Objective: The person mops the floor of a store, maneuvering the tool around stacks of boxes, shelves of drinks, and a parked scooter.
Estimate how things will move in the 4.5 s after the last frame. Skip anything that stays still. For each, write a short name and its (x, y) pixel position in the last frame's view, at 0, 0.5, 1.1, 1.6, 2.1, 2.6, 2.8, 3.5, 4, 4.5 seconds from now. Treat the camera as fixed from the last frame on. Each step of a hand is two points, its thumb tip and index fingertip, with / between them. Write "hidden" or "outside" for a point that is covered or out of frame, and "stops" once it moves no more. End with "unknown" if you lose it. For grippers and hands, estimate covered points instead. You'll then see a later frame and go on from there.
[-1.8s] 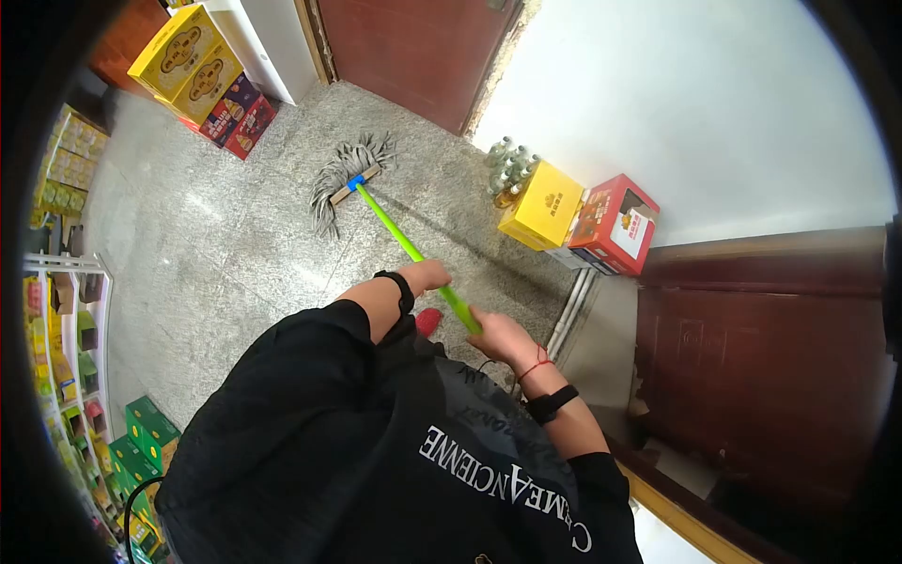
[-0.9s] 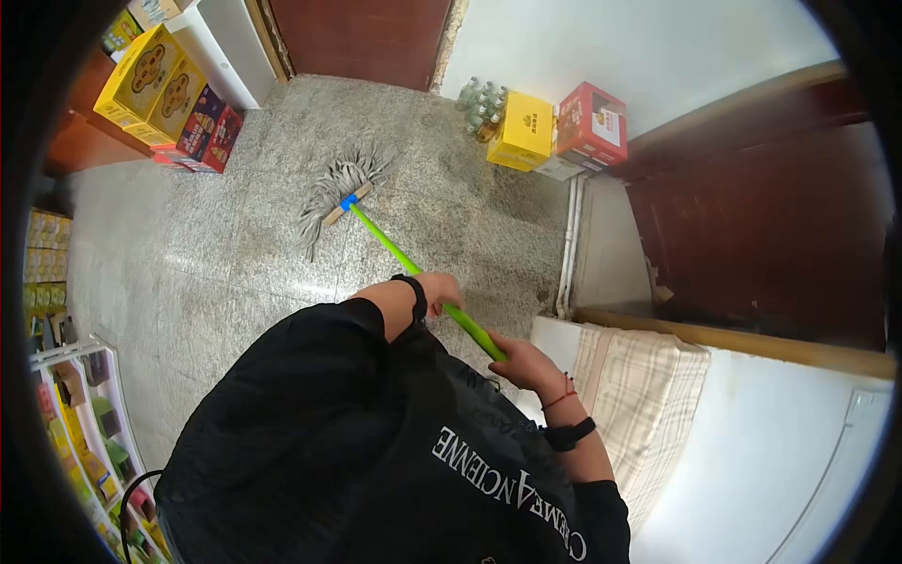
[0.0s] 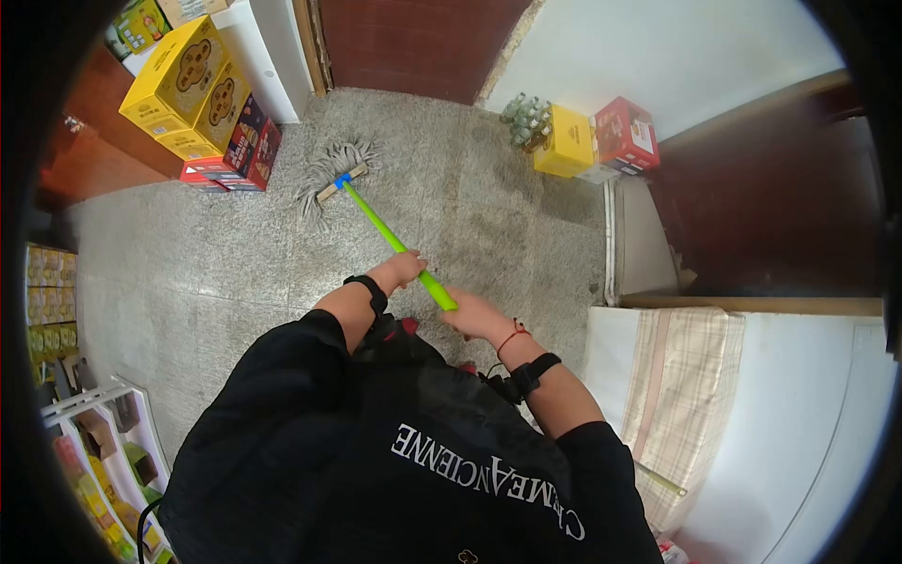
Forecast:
green-handled string mop: (381, 227) (429, 306) (502, 447) (560, 414) (580, 395) (544, 466) (524, 493) (470, 506) (392, 505) (358, 524)
left hand: (426, 261)/(420, 263) (480, 362)/(467, 357) (510, 510)/(501, 494) (543, 467)/(541, 456) (563, 450)/(555, 440) (542, 498)/(530, 488) (531, 514)/(520, 505) (483, 511)/(476, 506) (426, 512)/(421, 506) (396, 524)/(393, 523)
right hand: (443, 316)/(442, 292) (493, 418)/(497, 390) (503, 547)/(514, 530) (543, 505)/(552, 490) (558, 487)/(568, 471) (540, 541)/(548, 524) (528, 559)/(533, 544) (467, 562)/(474, 544) outside/(419, 551) outside/(394, 562)

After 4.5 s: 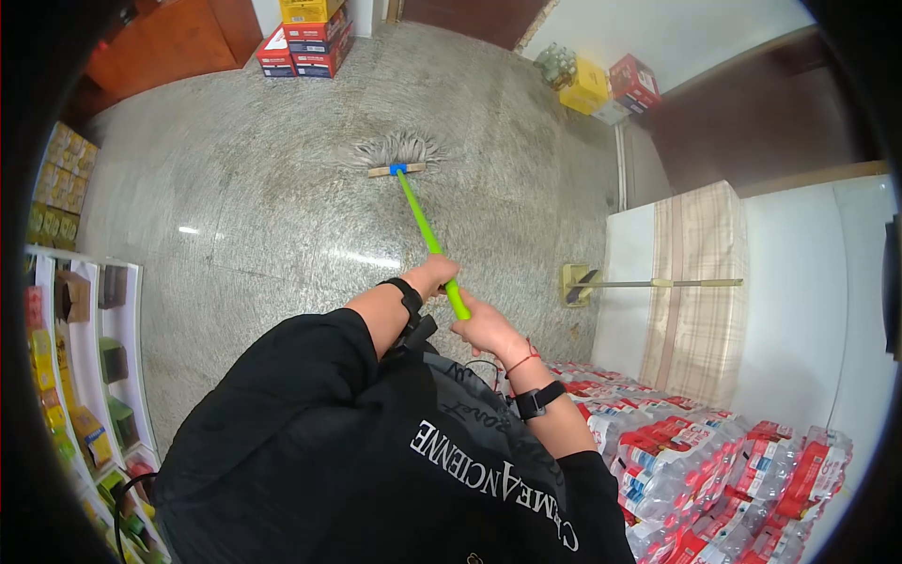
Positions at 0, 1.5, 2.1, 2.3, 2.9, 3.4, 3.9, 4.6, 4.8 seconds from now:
green-handled string mop: (421, 223) (315, 335) (252, 337) (259, 352) (369, 457) (418, 497) (403, 457) (436, 499) (446, 523)
left hand: (456, 267)/(451, 275) (374, 348)/(372, 361) (311, 356)/(312, 366) (321, 372)/(322, 380) (427, 478)/(423, 483) (454, 509)/(445, 513) (435, 474)/(424, 479) (459, 521)/(450, 523) (465, 543)/(454, 544)
right hand: (456, 327)/(459, 287) (370, 437)/(369, 395) (308, 436)/(307, 398) (318, 452)/(316, 413) (431, 549)/(436, 524) outside/(456, 546) (427, 543)/(435, 517) outside/(465, 551) outside

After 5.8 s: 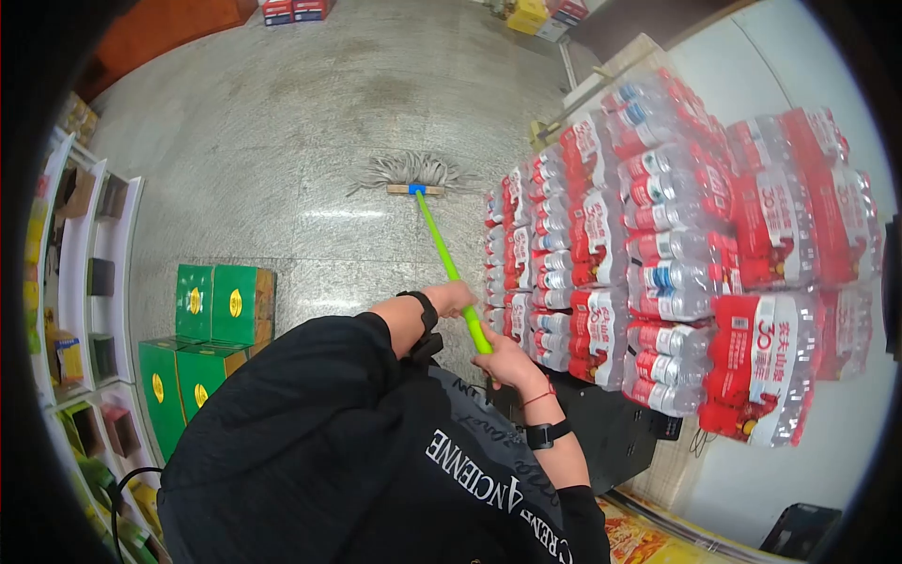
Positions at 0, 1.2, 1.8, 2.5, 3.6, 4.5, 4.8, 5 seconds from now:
green-handled string mop: (441, 247) (345, 266) (376, 359) (301, 346) (379, 457) (410, 464) (411, 419) (421, 418)
left hand: (480, 301)/(463, 313) (405, 299)/(398, 312) (437, 374)/(432, 388) (364, 364)/(360, 378) (436, 477)/(429, 484) (450, 483)/(439, 490) (447, 452)/(436, 458) (458, 455)/(448, 461)
right hand: (477, 362)/(482, 323) (426, 360)/(416, 322) (466, 445)/(454, 408) (372, 445)/(365, 404) (444, 541)/(444, 514) (445, 549)/(449, 521) (444, 513)/(450, 484) (456, 515)/(466, 488)

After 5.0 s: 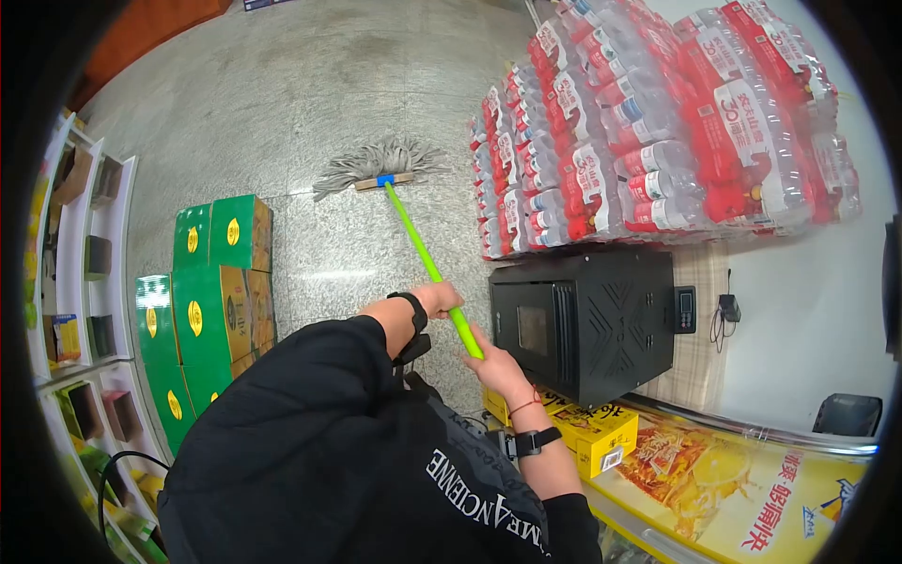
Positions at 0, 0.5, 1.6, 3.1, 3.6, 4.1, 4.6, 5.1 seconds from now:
green-handled string mop: (419, 243) (458, 304) (456, 404) (415, 493) (402, 502) (354, 480) (356, 485) (428, 531)
left hand: (463, 301)/(453, 311) (498, 357)/(485, 365) (493, 432)/(481, 440) (459, 493)/(455, 501) (450, 497)/(446, 506) (406, 481)/(401, 489) (405, 486)/(400, 494) (471, 529)/(466, 534)
right hand: (467, 358)/(475, 323) (502, 417)/(508, 385) (493, 502)/(492, 471) (483, 545)/(474, 523) (473, 556)/(463, 533) (423, 548)/(417, 519) (423, 554)/(417, 529) outside/(483, 559)

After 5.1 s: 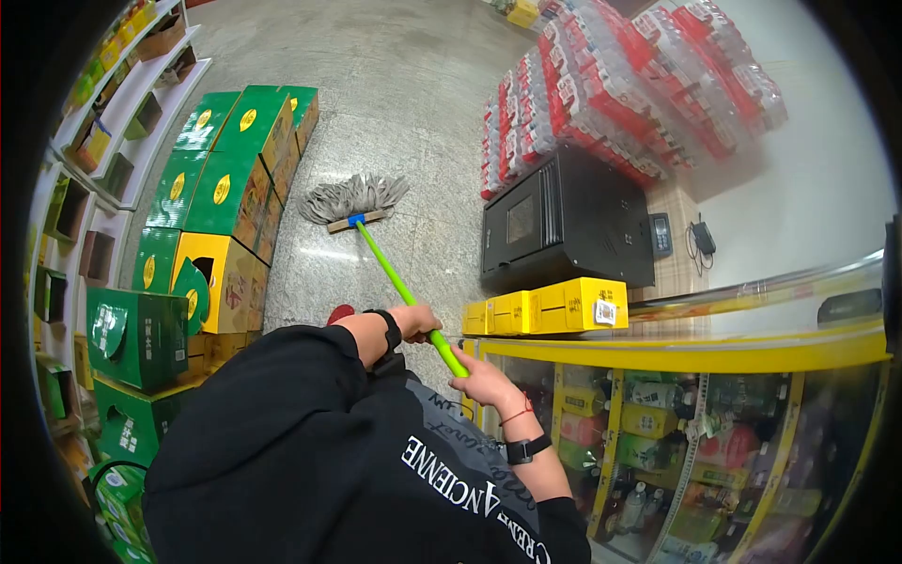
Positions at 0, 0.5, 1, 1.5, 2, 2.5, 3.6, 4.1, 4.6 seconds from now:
green-handled string mop: (392, 275) (440, 333) (464, 264) (486, 237) (487, 305) (489, 398) (420, 308) (388, 325) (384, 426)
left hand: (441, 326)/(432, 338) (480, 388)/(465, 396) (492, 324)/(482, 332) (500, 292)/(492, 299) (501, 363)/(491, 372) (505, 445)/(495, 453) (445, 365)/(431, 374) (425, 374)/(411, 386) (431, 453)/(423, 465)
right hand: (452, 382)/(453, 343) (486, 445)/(493, 411) (495, 371)/(503, 343) (504, 329)/(512, 309) (506, 410)/(516, 383) (509, 501)/(519, 471) (435, 424)/(447, 389) (421, 442)/(428, 403) (444, 521)/(441, 486)

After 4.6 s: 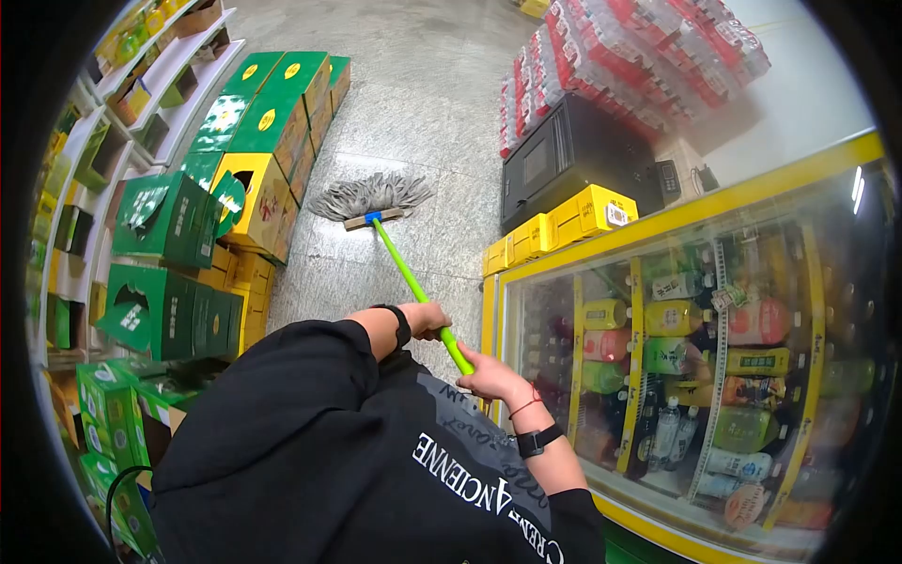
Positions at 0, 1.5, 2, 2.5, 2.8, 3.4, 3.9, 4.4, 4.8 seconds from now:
green-handled string mop: (406, 274) (302, 267) (303, 322) (325, 426) (325, 446) (286, 398) (274, 374) (303, 432) (356, 498)
left hand: (451, 322)/(442, 337) (349, 310)/(338, 326) (358, 360)/(349, 376) (378, 448)/(372, 460) (381, 462)/(374, 472) (339, 425)/(333, 438) (328, 416)/(320, 426) (358, 462)/(349, 471) (404, 519)/(395, 526)
right hand: (461, 382)/(461, 342) (327, 373)/(338, 333) (344, 435)/(349, 391) (381, 522)/(379, 489) (382, 540)/(380, 510) (324, 502)/(327, 464) (310, 489)/(316, 450) (344, 538)/(347, 503) outside/(406, 557)

